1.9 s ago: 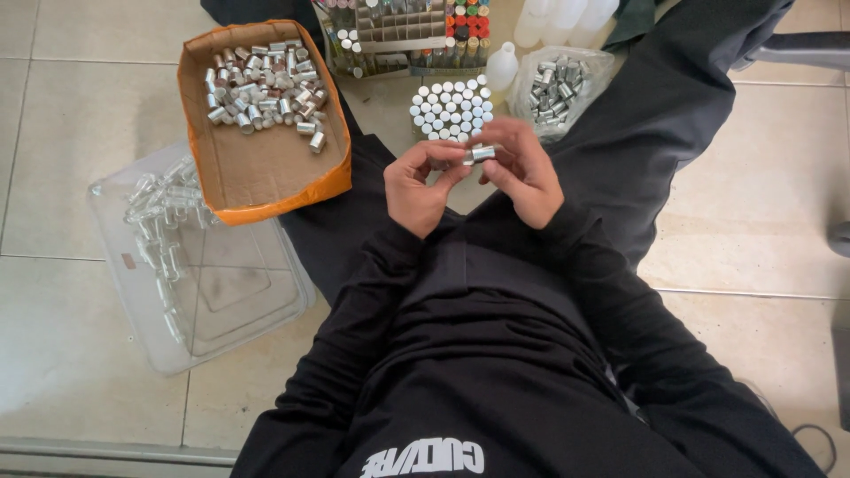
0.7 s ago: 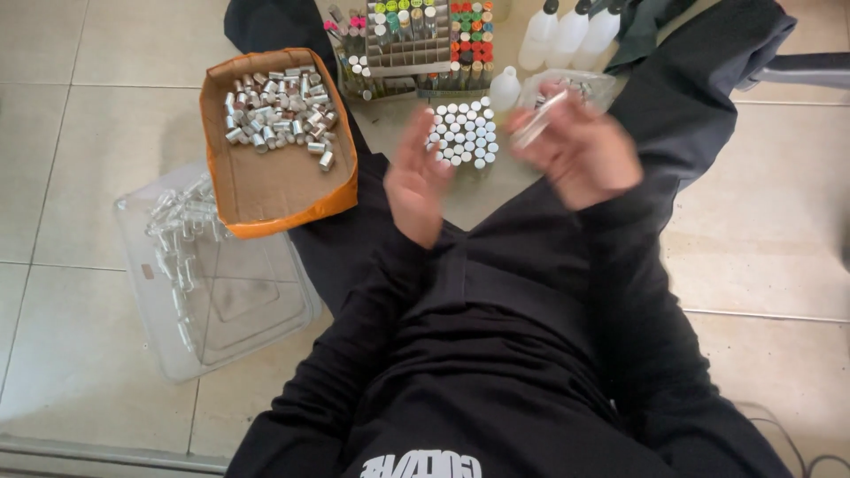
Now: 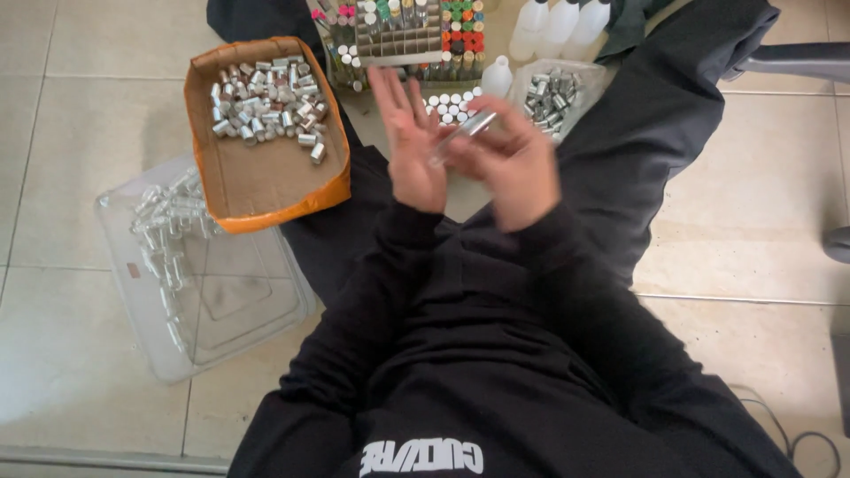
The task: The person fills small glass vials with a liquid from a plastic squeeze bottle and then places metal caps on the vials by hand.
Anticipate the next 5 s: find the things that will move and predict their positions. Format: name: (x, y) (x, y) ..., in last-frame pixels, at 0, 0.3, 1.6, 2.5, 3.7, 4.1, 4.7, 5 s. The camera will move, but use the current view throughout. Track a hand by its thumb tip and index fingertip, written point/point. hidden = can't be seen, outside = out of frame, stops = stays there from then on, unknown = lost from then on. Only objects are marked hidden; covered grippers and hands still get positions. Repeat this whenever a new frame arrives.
small glass vial with silver cap: (462, 134) (459, 141) (525, 106) (460, 149) (498, 114) (529, 101) (458, 140) (458, 142)
left hand: (398, 119)/(371, 70) (391, 117)/(368, 71) (400, 134)/(371, 92) (429, 124)/(365, 76) (391, 124)/(345, 90) (381, 114)/(340, 85) (409, 117)/(378, 81) (423, 112)/(378, 75)
right hand: (454, 150)/(464, 108) (458, 137)/(480, 112) (503, 106)/(526, 88) (446, 151)/(463, 114) (485, 117)/(501, 79) (521, 99)/(545, 63) (460, 138)/(468, 97) (445, 147)/(459, 106)

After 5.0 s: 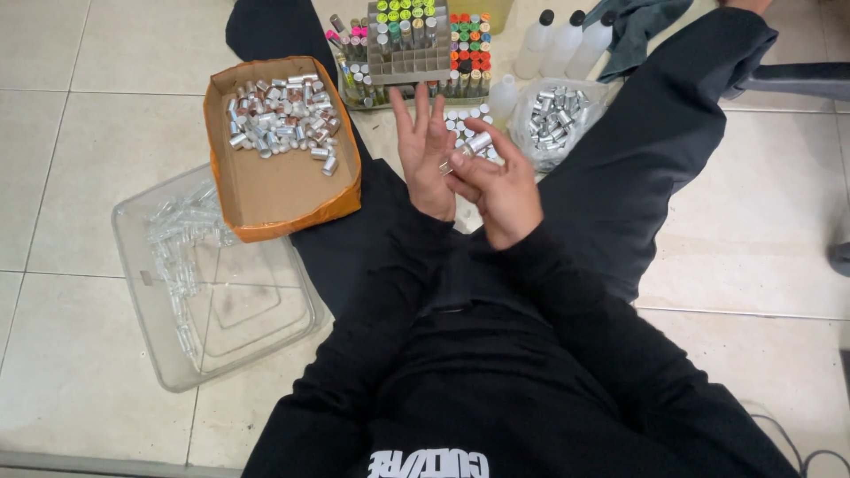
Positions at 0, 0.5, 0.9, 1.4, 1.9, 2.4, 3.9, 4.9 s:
small glass vial with silver cap: (466, 153) (521, 106) (551, 92) (472, 127) (492, 110) (545, 109) (482, 134) (543, 121)
left hand: (432, 123)/(388, 89) (383, 97)/(378, 73) (377, 96)/(349, 65) (437, 95)/(379, 47) (390, 108)/(342, 71) (418, 103)/(355, 69) (428, 118)/(383, 82) (394, 118)/(335, 77)
right hand: (453, 157)/(467, 118) (511, 111)/(518, 78) (538, 94)/(558, 69) (478, 122)/(504, 91) (494, 117)/(497, 89) (495, 116)/(526, 87) (468, 142)/(485, 100) (525, 126)/(539, 111)

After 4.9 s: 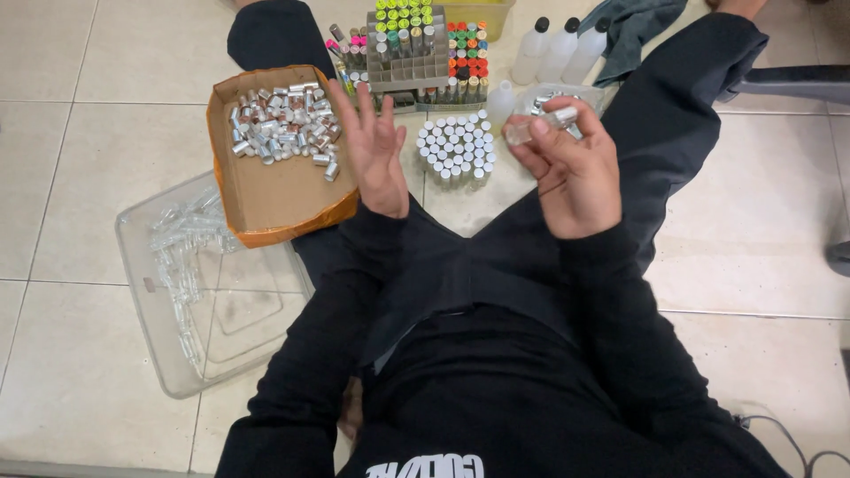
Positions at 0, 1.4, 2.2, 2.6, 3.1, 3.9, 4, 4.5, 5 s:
small glass vial with silver cap: (542, 125) (520, 133) (566, 131) (564, 141) (478, 166) (519, 127) (557, 121) (472, 160) (514, 107)
left hand: (397, 122)/(340, 85) (425, 142)/(394, 104) (405, 127)/(396, 107) (426, 131)/(417, 106) (460, 137)/(433, 99) (421, 135)/(401, 107) (407, 130)/(387, 106) (430, 115)/(384, 90) (361, 123)/(370, 101)
right hand: (525, 130)/(538, 115) (510, 129)/(520, 119) (550, 112)/(578, 117) (518, 129)/(544, 128) (460, 161)/(480, 147) (508, 117)/(517, 111) (534, 116)/(550, 112) (450, 161)/(482, 114) (501, 111)/(516, 74)

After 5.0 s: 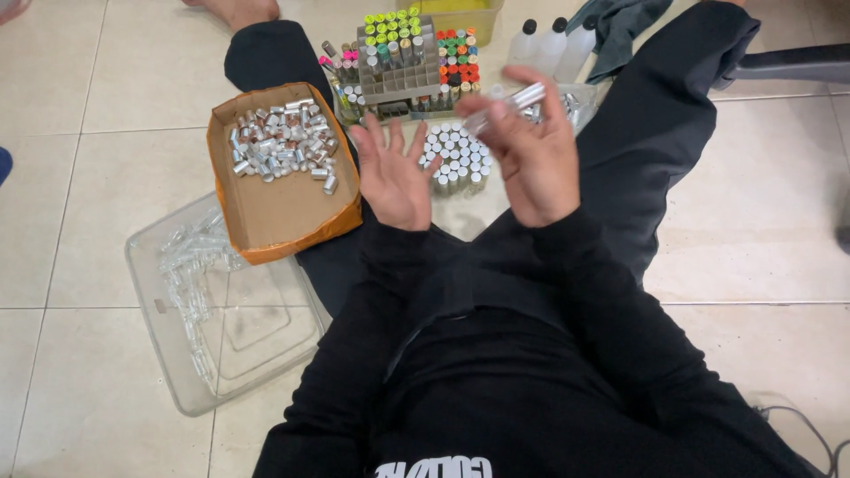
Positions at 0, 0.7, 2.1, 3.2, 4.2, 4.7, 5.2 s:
small glass vial with silver cap: (505, 109) (500, 133) (463, 150) (464, 152) (456, 167) (483, 130) (514, 132)
left hand: (354, 134)/(365, 111) (381, 128)/(370, 115) (403, 129)/(401, 106) (409, 134)/(407, 103) (403, 140)/(375, 109) (402, 139)/(359, 111) (411, 132)/(373, 108)
right hand: (492, 113)/(505, 76) (496, 122)/(503, 92) (458, 144)/(475, 103) (457, 146)/(471, 119) (450, 159)/(476, 129) (473, 134)/(486, 102) (464, 144)/(496, 104)

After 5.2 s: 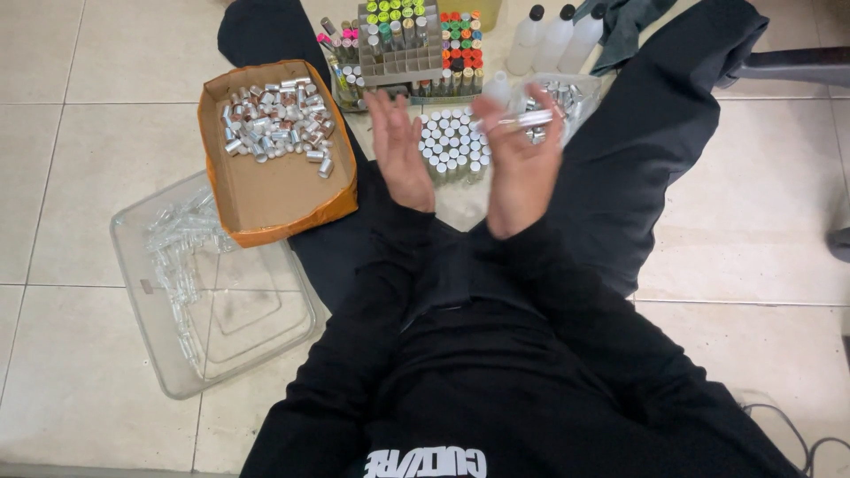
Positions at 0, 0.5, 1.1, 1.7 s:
small glass vial with silver cap: (515, 122) (463, 134) (466, 150) (526, 104)
left hand: (409, 118)/(370, 92) (413, 117)/(374, 87) (413, 114)/(376, 95) (409, 118)/(351, 101)
right hand: (464, 132)/(498, 92) (450, 141)/(470, 95) (462, 145)/(489, 111) (508, 98)/(524, 83)

